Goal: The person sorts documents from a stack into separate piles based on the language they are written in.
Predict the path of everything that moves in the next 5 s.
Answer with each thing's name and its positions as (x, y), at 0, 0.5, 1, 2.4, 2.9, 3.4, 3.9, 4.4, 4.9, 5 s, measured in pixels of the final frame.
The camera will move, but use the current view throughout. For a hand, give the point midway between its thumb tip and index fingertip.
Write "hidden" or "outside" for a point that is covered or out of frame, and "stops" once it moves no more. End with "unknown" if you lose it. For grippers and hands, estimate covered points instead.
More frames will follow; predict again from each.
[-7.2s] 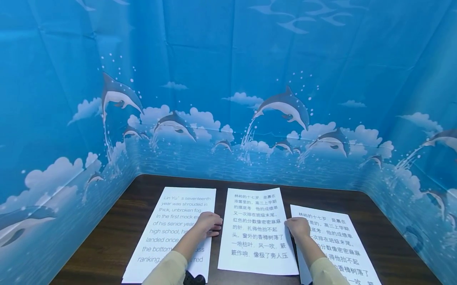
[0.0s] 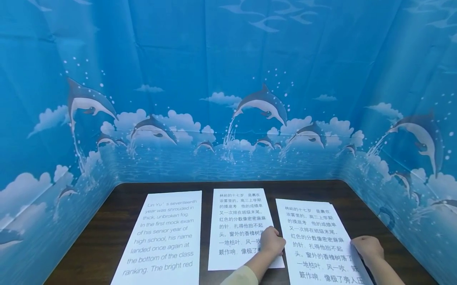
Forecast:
left hand: (275, 238) (272, 234) (263, 226) (218, 213) (207, 213) (202, 217) (201, 219) stops
right hand: (351, 246) (351, 242) (347, 232) (307, 213) (293, 211) (280, 213) (274, 217) (272, 219) stops

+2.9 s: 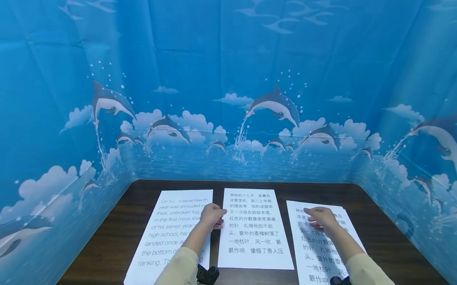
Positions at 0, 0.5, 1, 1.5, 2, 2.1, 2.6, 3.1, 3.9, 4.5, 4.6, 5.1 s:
left hand: (218, 211) (213, 214) (212, 217) (212, 218) (214, 218) (214, 218) (214, 219) (217, 224) stops
right hand: (303, 213) (291, 215) (284, 218) (282, 220) (281, 220) (281, 220) (282, 221) (282, 222) (282, 223) stops

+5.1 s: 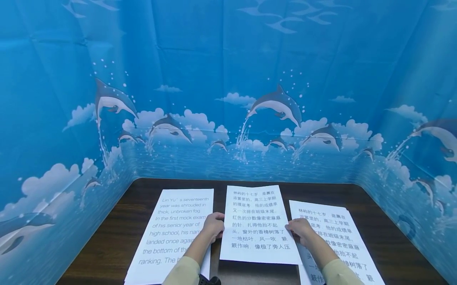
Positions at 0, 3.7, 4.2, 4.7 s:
white sheet with Chinese text: (256, 223) (329, 243) (332, 244) (334, 247)
left hand: (219, 223) (285, 232) (290, 236) (291, 238)

